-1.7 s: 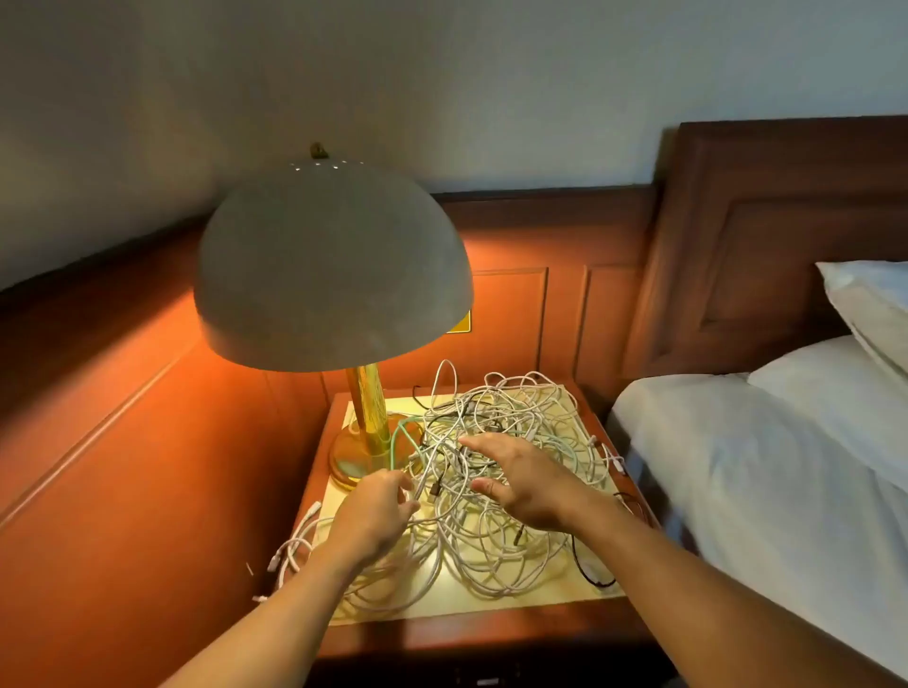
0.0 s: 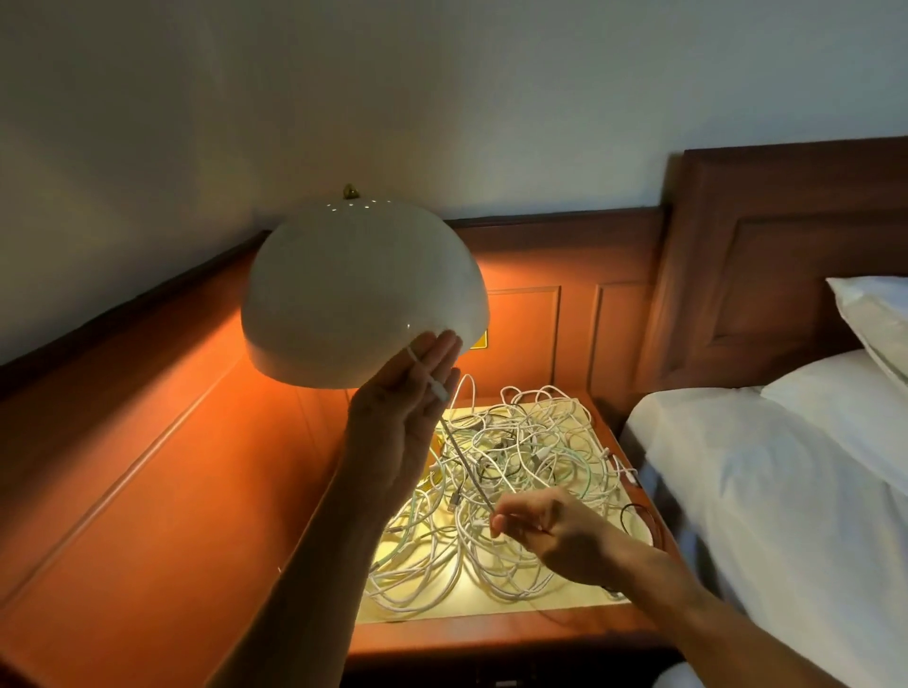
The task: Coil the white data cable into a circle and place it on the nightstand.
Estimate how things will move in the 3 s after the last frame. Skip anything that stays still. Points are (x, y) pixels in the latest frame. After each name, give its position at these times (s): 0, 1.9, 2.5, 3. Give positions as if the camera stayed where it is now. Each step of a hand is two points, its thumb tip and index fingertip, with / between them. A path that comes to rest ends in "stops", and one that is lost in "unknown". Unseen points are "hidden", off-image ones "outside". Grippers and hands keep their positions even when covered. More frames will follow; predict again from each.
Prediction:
white data cable: (457, 445) (482, 458) (527, 463) (506, 450)
left hand: (431, 375)/(440, 340) (446, 408)/(464, 397) (510, 477)/(524, 504) (499, 432)/(510, 430)
right hand: (497, 521)/(493, 538) (536, 502)/(539, 512) (547, 422)/(543, 417) (531, 404)/(522, 408)

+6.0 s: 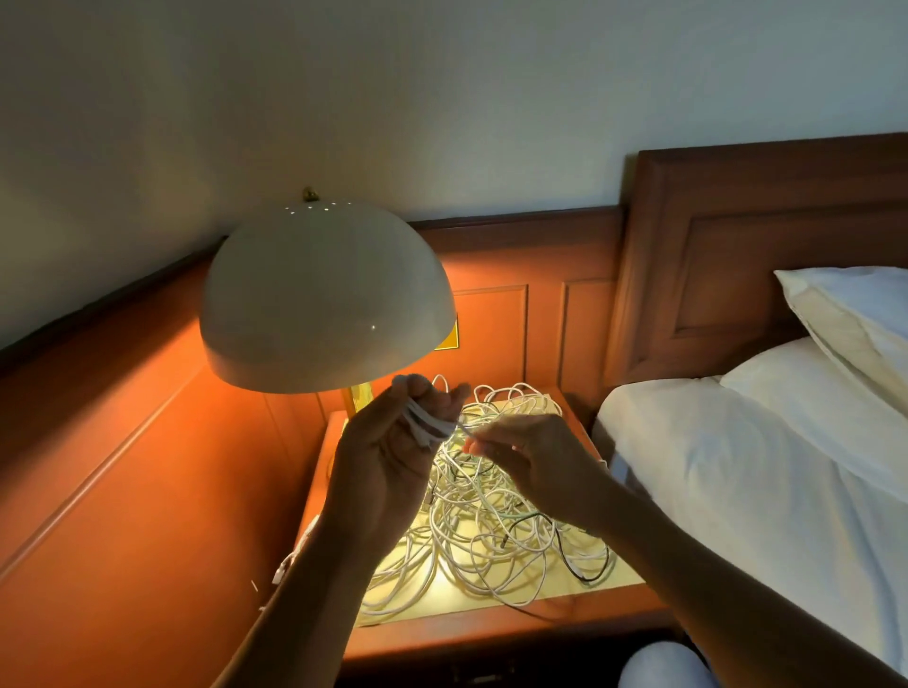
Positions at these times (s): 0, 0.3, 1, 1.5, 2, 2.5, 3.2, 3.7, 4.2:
white data cable: (431, 423) (443, 420) (479, 468) (473, 437) (482, 447) (468, 467) (479, 444) (484, 433) (455, 434)
right hand: (474, 437)/(465, 438) (481, 475)/(479, 468) (501, 461)/(481, 446) (492, 426)/(484, 427) (491, 424)/(486, 430) (520, 460)/(494, 444) (509, 420)/(494, 413) (474, 426)/(470, 440) (477, 435)/(473, 437)

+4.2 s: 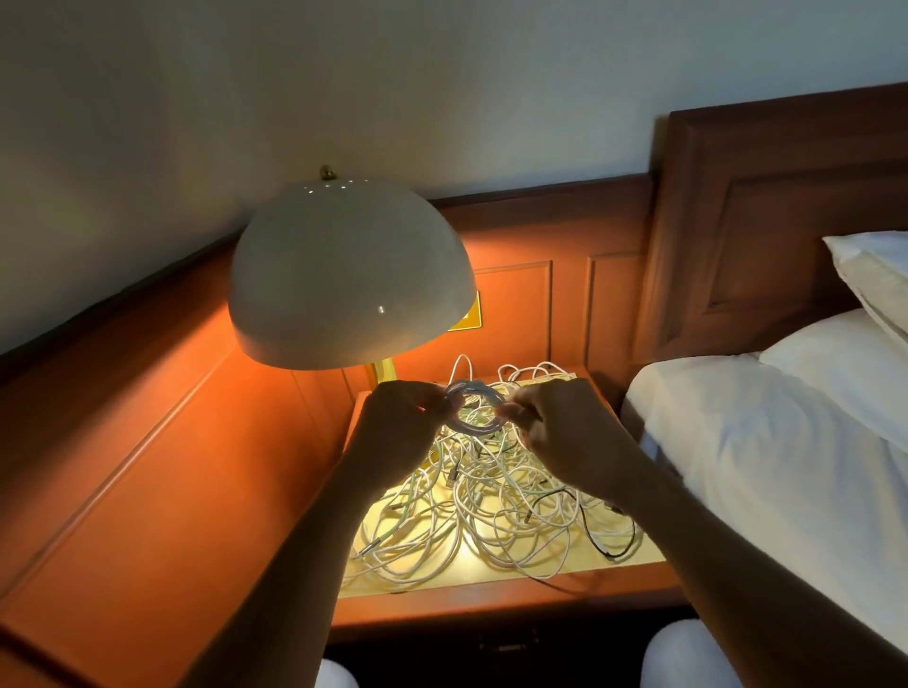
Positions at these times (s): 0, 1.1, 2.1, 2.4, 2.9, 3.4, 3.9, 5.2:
white data cable: (474, 407) (295, 565) (335, 570) (328, 580) (332, 576) (340, 574) (354, 570) hidden
left hand: (453, 392)/(452, 408) (287, 564)/(289, 558) (326, 557)/(329, 561) (315, 569)/(320, 577) (326, 555)/(323, 561) (334, 549)/(335, 559) (352, 512)/(356, 508) (508, 335)/(518, 343)
right hand: (496, 409)/(493, 412) (349, 542)/(343, 525) (424, 539)/(416, 530) (419, 555)/(410, 535) (418, 534)/(400, 518) (419, 532)/(410, 523) (501, 467)/(497, 449) (647, 259)/(634, 256)

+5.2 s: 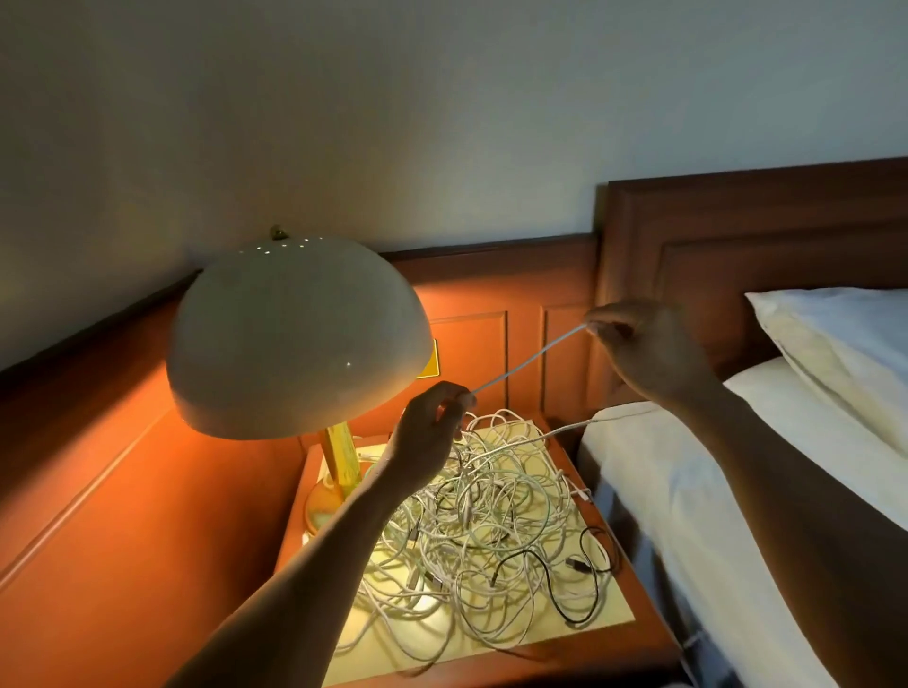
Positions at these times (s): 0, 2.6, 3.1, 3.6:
white data cable: (536, 356) (438, 457) (494, 454) (466, 443)
left hand: (464, 396)/(473, 404) (410, 416)/(429, 423) (476, 466)/(490, 481) (456, 447)/(475, 444)
right hand: (593, 325)/(581, 321) (468, 501)/(463, 498) (506, 422)/(499, 427) (479, 403)/(467, 410)

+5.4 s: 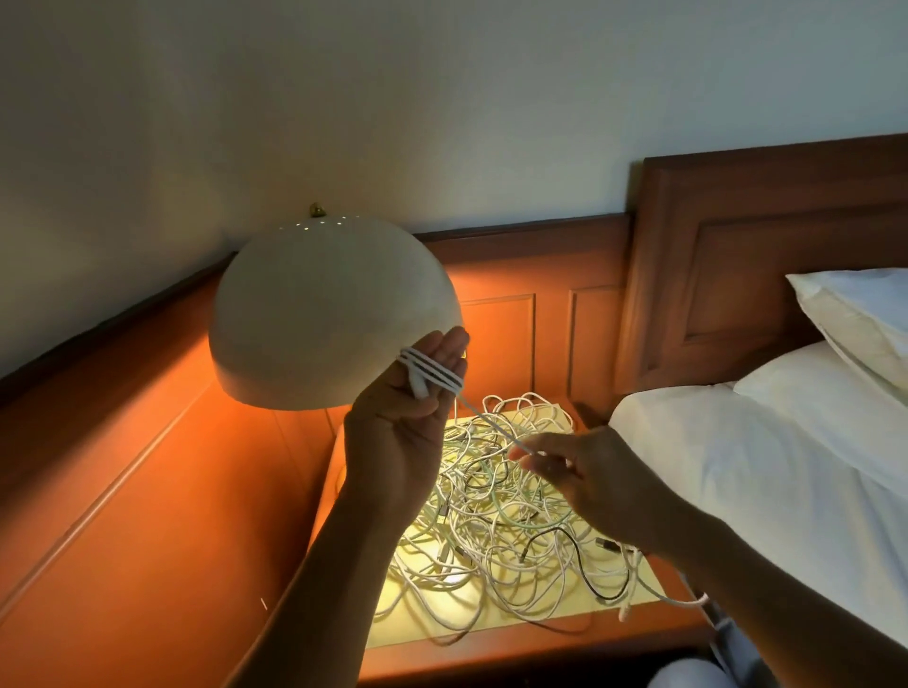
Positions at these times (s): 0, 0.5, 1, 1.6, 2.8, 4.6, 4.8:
white data cable: (433, 372) (507, 432) (507, 444) (453, 413) (483, 467) (490, 483) (498, 484)
right hand: (520, 461)/(502, 450) (552, 429)/(542, 429) (533, 386)/(519, 382) (495, 485)/(488, 489) (487, 448)/(490, 472) (499, 465)/(497, 451) (506, 468)/(503, 460)

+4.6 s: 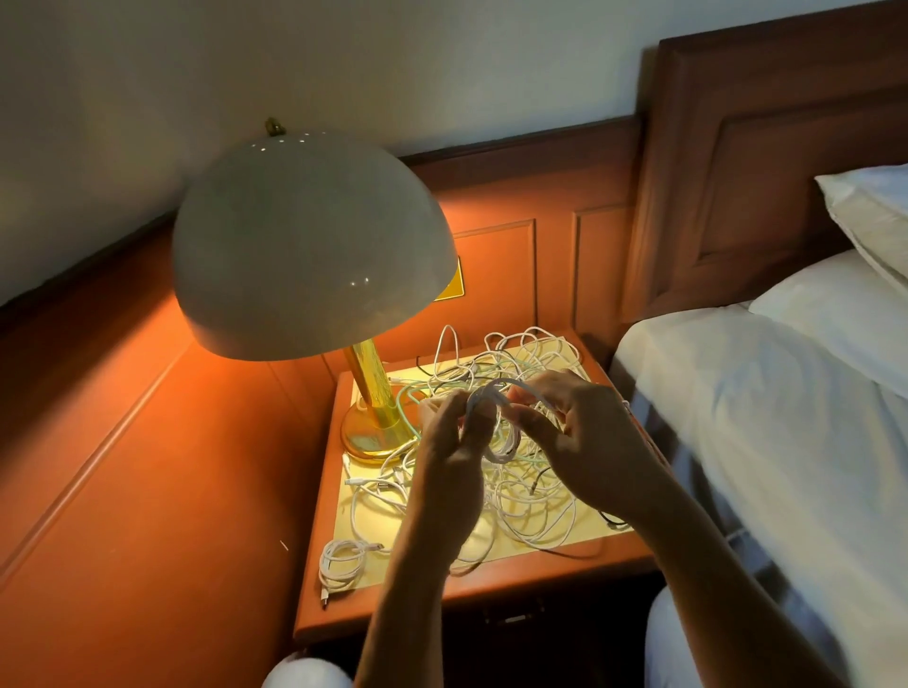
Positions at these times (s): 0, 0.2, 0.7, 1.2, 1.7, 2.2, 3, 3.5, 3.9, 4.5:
white data cable: (495, 423) (503, 424) (419, 395) (376, 376) (500, 423) (498, 420) (507, 419) (500, 414) (478, 401) (403, 388)
left hand: (491, 399)/(508, 413) (496, 415)/(496, 429) (398, 381)/(416, 389) (360, 371)/(377, 384) (472, 410)/(498, 429) (487, 401)/(505, 414) (481, 403)/(503, 423) (476, 404)/(501, 413) (463, 397)/(479, 406) (383, 387)/(401, 391)
right hand: (503, 404)/(501, 389) (512, 406)/(508, 398) (548, 421)/(537, 420) (550, 411)/(543, 418) (536, 376)/(538, 360) (534, 388)/(526, 376) (551, 393)/(539, 394) (528, 398)/(509, 399) (498, 413)/(482, 410) (605, 377)/(583, 384)

